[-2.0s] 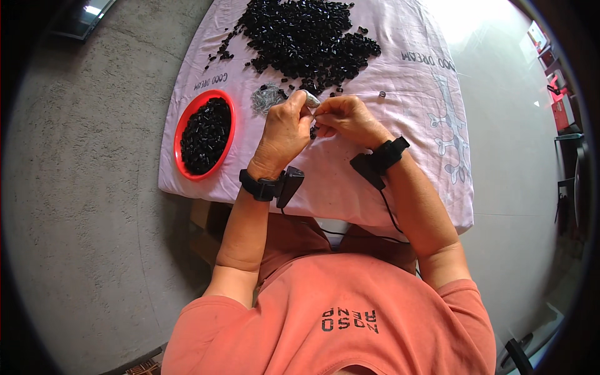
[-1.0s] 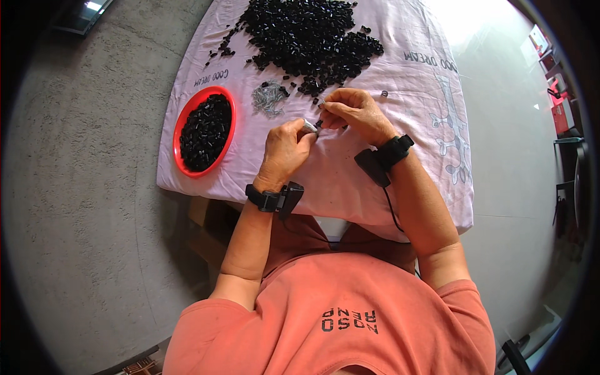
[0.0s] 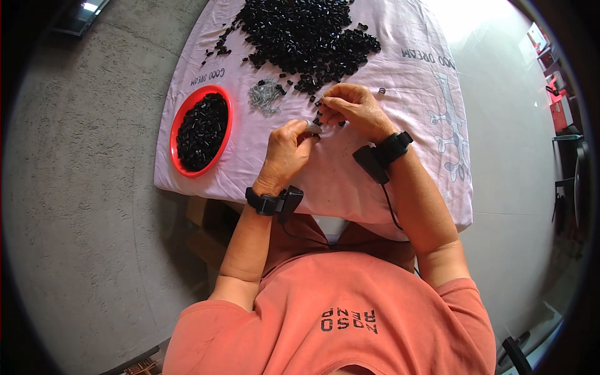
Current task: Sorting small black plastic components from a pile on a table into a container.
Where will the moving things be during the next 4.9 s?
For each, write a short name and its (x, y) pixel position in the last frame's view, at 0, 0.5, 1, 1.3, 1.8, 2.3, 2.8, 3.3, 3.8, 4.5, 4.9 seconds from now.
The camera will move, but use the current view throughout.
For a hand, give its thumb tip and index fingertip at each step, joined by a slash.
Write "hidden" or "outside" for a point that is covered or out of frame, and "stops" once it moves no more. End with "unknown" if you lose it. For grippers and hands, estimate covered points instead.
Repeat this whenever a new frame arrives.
small black plastic component: (319, 103) (330, 88) (336, 89) (339, 86) (339, 85) (338, 87) (339, 87) (337, 86) (338, 86) (332, 93) (331, 93)
small black plastic insert: (317, 137) (326, 85) (333, 85) hidden hidden hidden hidden hidden hidden hidden hidden
left hand: (312, 136)/(315, 130) (322, 88)/(326, 83) (328, 87)/(333, 82) (332, 89)/(335, 83) (331, 87)/(334, 82) (331, 87)/(334, 83) (331, 88)/(335, 84) (334, 96)/(331, 85) (337, 94)/(336, 78) (339, 99)/(329, 87) (336, 97)/(330, 85)
right hand: (326, 97)/(321, 101) (334, 93)/(332, 97) (338, 93)/(336, 96) (340, 92)/(337, 92) (343, 91)/(340, 85) (342, 91)/(342, 91) (344, 91)/(342, 89) (342, 90)/(341, 82) (345, 89)/(341, 74) (338, 91)/(334, 78) (334, 95)/(330, 80)

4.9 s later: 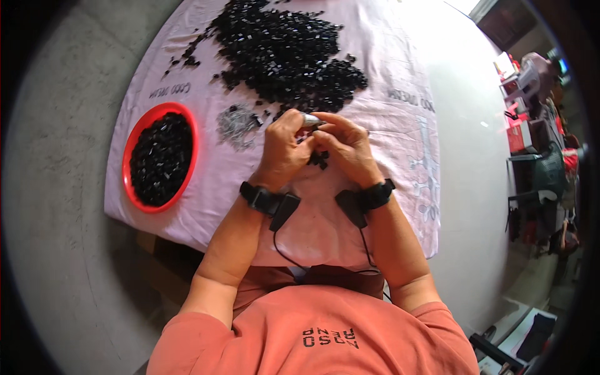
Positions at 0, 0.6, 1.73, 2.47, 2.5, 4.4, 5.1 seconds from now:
left hand: (315, 134)/(311, 121) (318, 136)/(314, 127) (319, 140)/(319, 128) (318, 128)/(321, 125) (316, 127)/(319, 125) (310, 131)/(313, 120) (306, 127)/(307, 118)

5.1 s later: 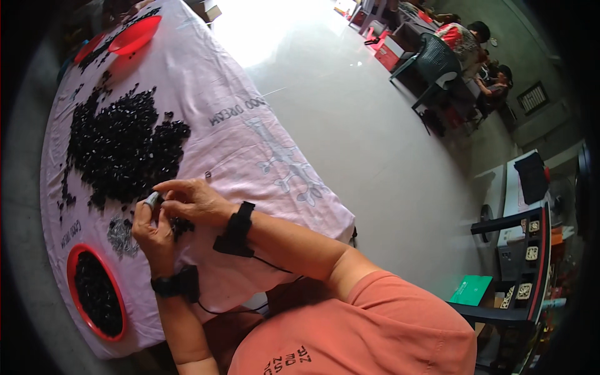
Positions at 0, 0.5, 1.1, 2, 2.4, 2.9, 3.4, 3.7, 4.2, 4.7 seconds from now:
small black plastic component: (159, 201) (164, 197) (167, 196) (170, 192) (168, 193) (169, 192) (172, 194) (170, 198) (165, 198) (154, 195)
right hand: (167, 207)/(158, 190) (168, 207)/(160, 194) (170, 202)/(160, 186) (174, 188)/(163, 176) (173, 193)/(163, 180) (175, 189)/(165, 179) (175, 189)/(163, 178) (175, 191)/(164, 179) (168, 198)/(158, 190) (177, 175)/(169, 174)

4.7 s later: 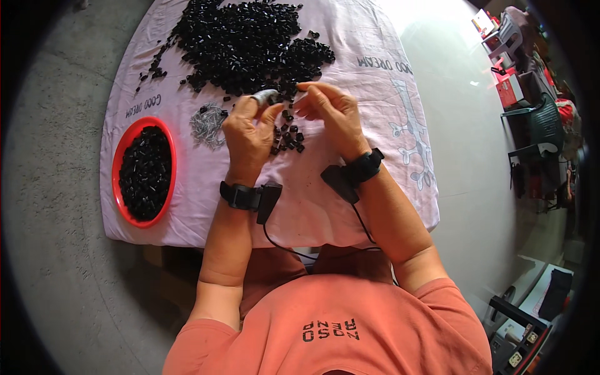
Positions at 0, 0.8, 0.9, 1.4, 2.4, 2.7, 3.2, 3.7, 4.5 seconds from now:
small black plastic component: hidden hidden hidden hidden hidden hidden hidden (305, 120) (317, 96)
left hand: (275, 106)/(270, 98) (167, 159)/(161, 160) (197, 153)/(195, 147) (270, 145)/(264, 144) (294, 136)/(299, 129) (268, 112)/(269, 107) (273, 108)/(272, 103) (284, 108)/(279, 105) (288, 109)/(286, 106)
right hand: (311, 90)/(299, 86) (294, 129)/(292, 121) (296, 128)/(293, 122) (298, 111)/(293, 109) (354, 78)/(345, 71) (329, 79)/(318, 73) (316, 94)/(311, 90) (314, 121)/(309, 113) (321, 96)/(316, 92)

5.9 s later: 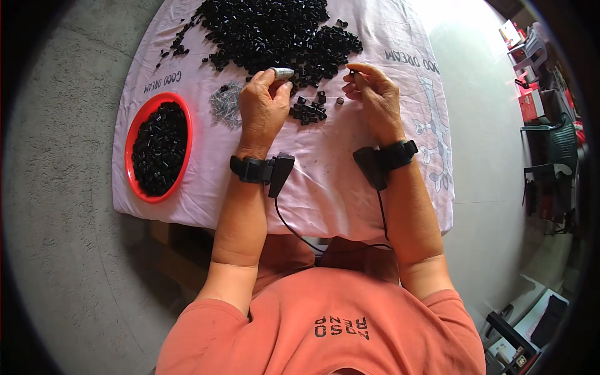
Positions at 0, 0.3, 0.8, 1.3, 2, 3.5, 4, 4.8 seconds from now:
small black plastic component: (353, 72) (343, 76) (340, 77) (335, 79) (335, 93) hidden hidden hidden
left hand: (287, 84)/(287, 77) (285, 89)/(285, 85) (272, 98)/(276, 93) (266, 94)/(268, 87) (281, 110)/(283, 100) (234, 119)/(232, 114) (246, 117)/(246, 111) (242, 109)/(240, 104)
right hand: (355, 74)/(346, 66) (349, 77)/(339, 71) (344, 78)/(337, 73) (339, 80)/(332, 75) (343, 93)/(334, 84) (317, 101)/(313, 98) (314, 102)/(308, 97) (311, 103)/(306, 100)

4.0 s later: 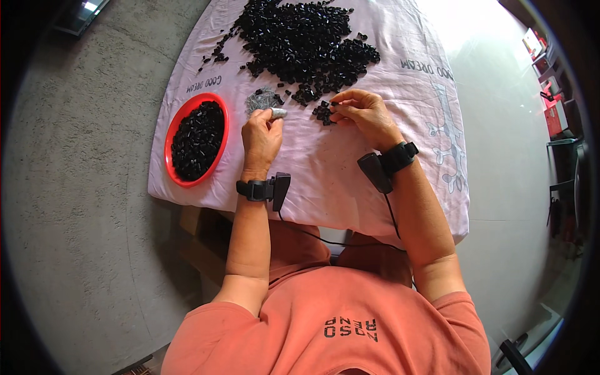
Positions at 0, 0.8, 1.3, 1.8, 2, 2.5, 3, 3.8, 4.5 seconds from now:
small black plastic component: (334, 104) (330, 105) (329, 106) (326, 107) (324, 107) (323, 106) (323, 110) (321, 108) (325, 105)
left hand: (277, 119)/(277, 114) (274, 112)/(272, 108) (285, 112)/(281, 110) (317, 106)/(316, 102) (317, 107)/(316, 101) (318, 109)/(317, 102) (320, 110)/(318, 104) (315, 108)/(317, 101) (312, 102)/(314, 97)
right hand: (336, 106)/(331, 102) (333, 107)/(329, 105) (332, 108)/(328, 105) (331, 111)/(327, 108) (330, 112)/(325, 109) (327, 115)/(323, 112) (324, 117)/(321, 115) (324, 115)/(320, 112) (332, 104)/(327, 107)

